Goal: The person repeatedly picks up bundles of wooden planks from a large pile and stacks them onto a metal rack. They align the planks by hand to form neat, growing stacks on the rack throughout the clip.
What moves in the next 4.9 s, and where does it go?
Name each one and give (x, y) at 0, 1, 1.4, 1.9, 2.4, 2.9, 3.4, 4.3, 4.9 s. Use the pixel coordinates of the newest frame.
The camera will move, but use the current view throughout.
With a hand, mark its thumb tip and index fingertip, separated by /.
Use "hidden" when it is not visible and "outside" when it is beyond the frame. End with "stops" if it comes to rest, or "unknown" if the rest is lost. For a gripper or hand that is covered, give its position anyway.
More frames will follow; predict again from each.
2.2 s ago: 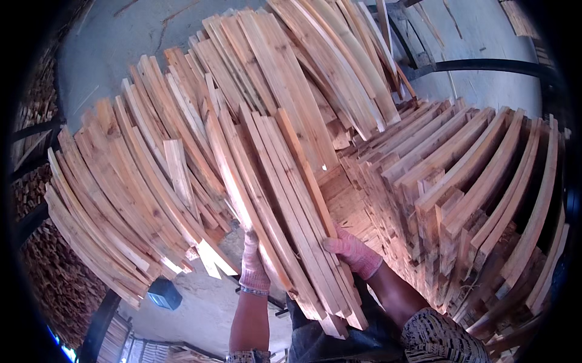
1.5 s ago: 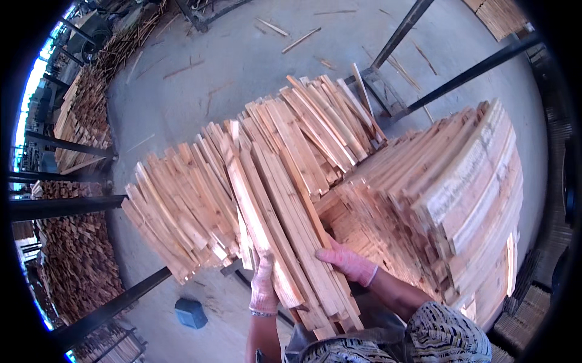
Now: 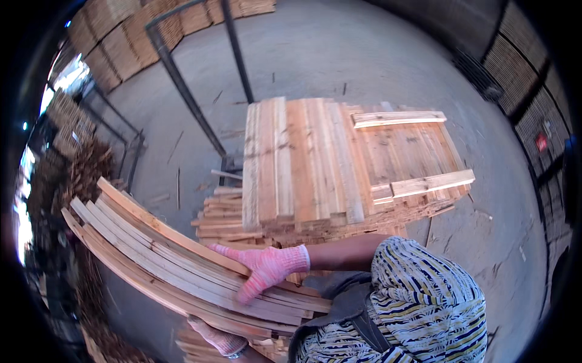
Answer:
bundle of wooden planks: (186, 270) (280, 103) (335, 123) (403, 145) (403, 147) (393, 154) (386, 147) (406, 135) (382, 147)
left hand: (182, 321)/(183, 298) (284, 158)/(274, 142) (309, 110)/(306, 112) (396, 125)/(389, 136) (397, 126)/(385, 134) (380, 148)/(346, 134) (357, 142)/(335, 140) (389, 96)/(377, 95) (343, 147)/(320, 122)
right hand: (241, 304)/(211, 243) (320, 163)/(324, 116) (349, 115)/(349, 108) (420, 130)/(406, 139) (416, 141)/(419, 135) (423, 153)/(432, 130) (423, 151)/(434, 129) (421, 130)/(415, 132) (380, 146)/(391, 136)

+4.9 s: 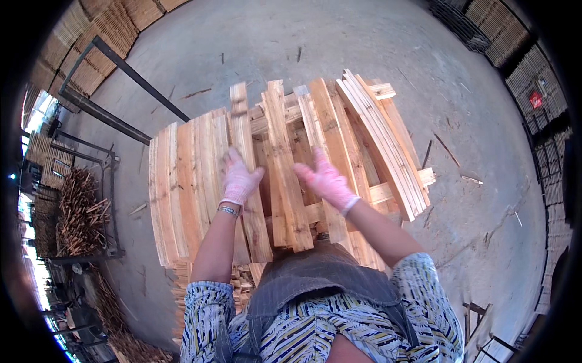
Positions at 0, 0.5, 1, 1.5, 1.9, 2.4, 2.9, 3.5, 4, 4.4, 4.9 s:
bundle of wooden planks: (305, 163) (288, 173) (277, 176) (287, 167) (310, 170) (286, 172) (283, 168) (295, 169) (285, 178) (288, 172) (295, 169)
left hand: (259, 170)/(231, 145) (243, 180)/(228, 165) (232, 180)/(223, 169) (237, 182)/(224, 168) (241, 183)/(229, 169) stops
right hand: (295, 169)/(317, 146) (261, 185)/(274, 167) (259, 183)/(278, 147) (280, 163)/(298, 138) (335, 159)/(360, 140) (287, 172)/(305, 153) (293, 163)/(317, 142) (370, 147)/(381, 128) (294, 162)/(314, 145) (319, 149)/(327, 134) (317, 160)/(329, 126)

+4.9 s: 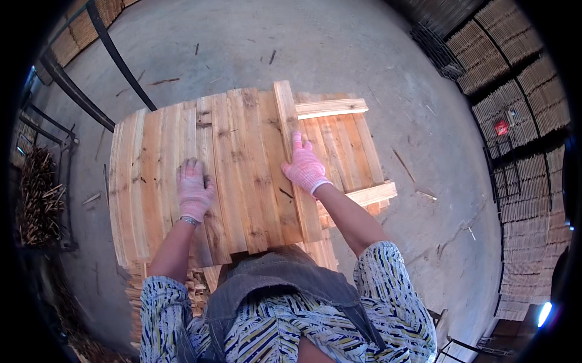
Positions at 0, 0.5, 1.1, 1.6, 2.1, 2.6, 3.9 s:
single wooden plank: hidden hidden (149, 298) (149, 298) (154, 283) (135, 276) (158, 250)
left hand: (207, 180)/(199, 163) (228, 179)/(217, 174) (184, 309)/(190, 300) (175, 324)/(159, 324) (166, 316)/(152, 312) (162, 294)/(164, 295) (164, 252)/(171, 255)
right hand: (286, 166)/(302, 134) (326, 149)/(333, 132) (263, 299)/(262, 290) (177, 277)/(183, 277) (154, 215)/(162, 208) (162, 217)/(174, 210) (157, 228)/(167, 226)

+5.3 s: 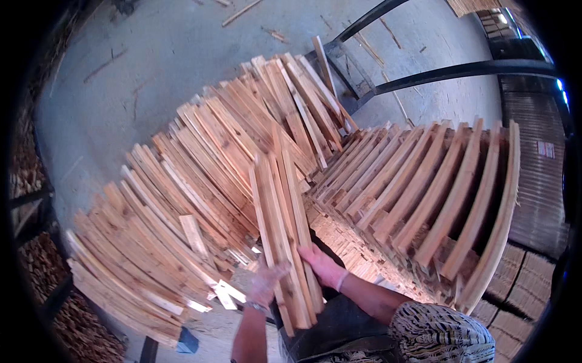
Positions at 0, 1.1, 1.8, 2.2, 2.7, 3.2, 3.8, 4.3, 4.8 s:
bundle of wooden planks: (285, 236) (536, 248) (538, 249) (521, 265) (478, 268) (468, 264) (464, 264) (465, 270) (468, 260)
left hand: (286, 264)/(269, 250) outside/(489, 304) (504, 306)/(521, 277) (522, 279)/(523, 258) (488, 254)/(480, 248) (488, 250)/(478, 239) (480, 246)/(471, 232) (485, 252)/(475, 237) (483, 252)/(476, 248)
right hand: (298, 247)/(297, 245) (502, 352)/(521, 280) (506, 304)/(519, 264) (526, 286)/(515, 259) (494, 275)/(497, 263) (483, 278)/(488, 262) (481, 281)/(475, 267) (477, 276)/(480, 271) (482, 269)/(486, 254)

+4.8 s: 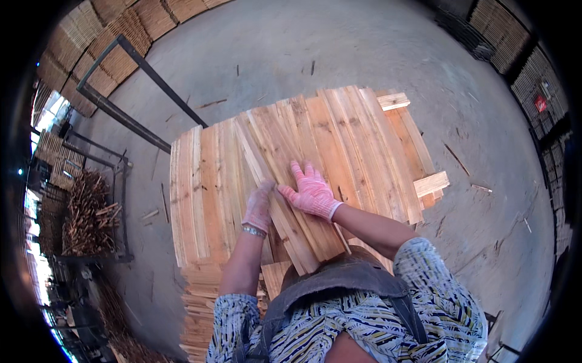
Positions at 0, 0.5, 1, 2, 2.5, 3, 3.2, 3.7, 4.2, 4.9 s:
bundle of wooden planks: (291, 191) (336, 158) (421, 152) (412, 149) (391, 154) (411, 147) stops
left hand: (272, 180)/(278, 180) (314, 161)/(317, 156) (326, 162)/(330, 165) (323, 164)/(324, 167) (378, 138)/(373, 134) (347, 199)/(336, 177) (365, 193)/(352, 173) (179, 213)/(186, 212) (211, 219)/(201, 213) (221, 272)/(211, 272)
right hand: (286, 189)/(303, 159) (342, 170)/(339, 146) (420, 144)/(413, 137) (412, 144)/(419, 138) (395, 154)/(393, 138) (426, 150)/(427, 142) (442, 145)/(445, 134) (428, 152)/(433, 138) (372, 188)/(377, 169) (241, 279)/(233, 275)

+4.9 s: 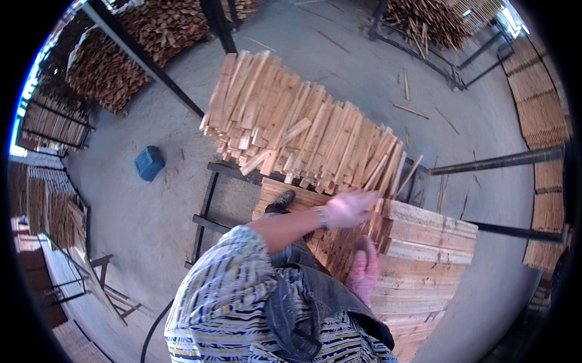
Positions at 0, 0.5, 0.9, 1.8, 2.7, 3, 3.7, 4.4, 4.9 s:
small bundle of wooden planks: (234, 95) (234, 95) (231, 85) (243, 84) (257, 124) (279, 143) (452, 209) (445, 327) (459, 327)
left hand: (367, 215)/(369, 195) (218, 142)/(202, 148) (225, 127)/(203, 119) (241, 131)/(232, 121) (250, 154)/(253, 158) (265, 187)/(268, 187) (389, 277)/(394, 254) (416, 346)/(448, 328) (426, 347)/(449, 338)
right hand: (361, 254)/(365, 241) (323, 230)/(323, 228) (310, 236)/(311, 242) (251, 114)/(268, 109) (283, 178)/(273, 192) (267, 204)/(285, 202) (371, 298)/(419, 280) (403, 330)/(426, 331) (418, 341)/(433, 341)

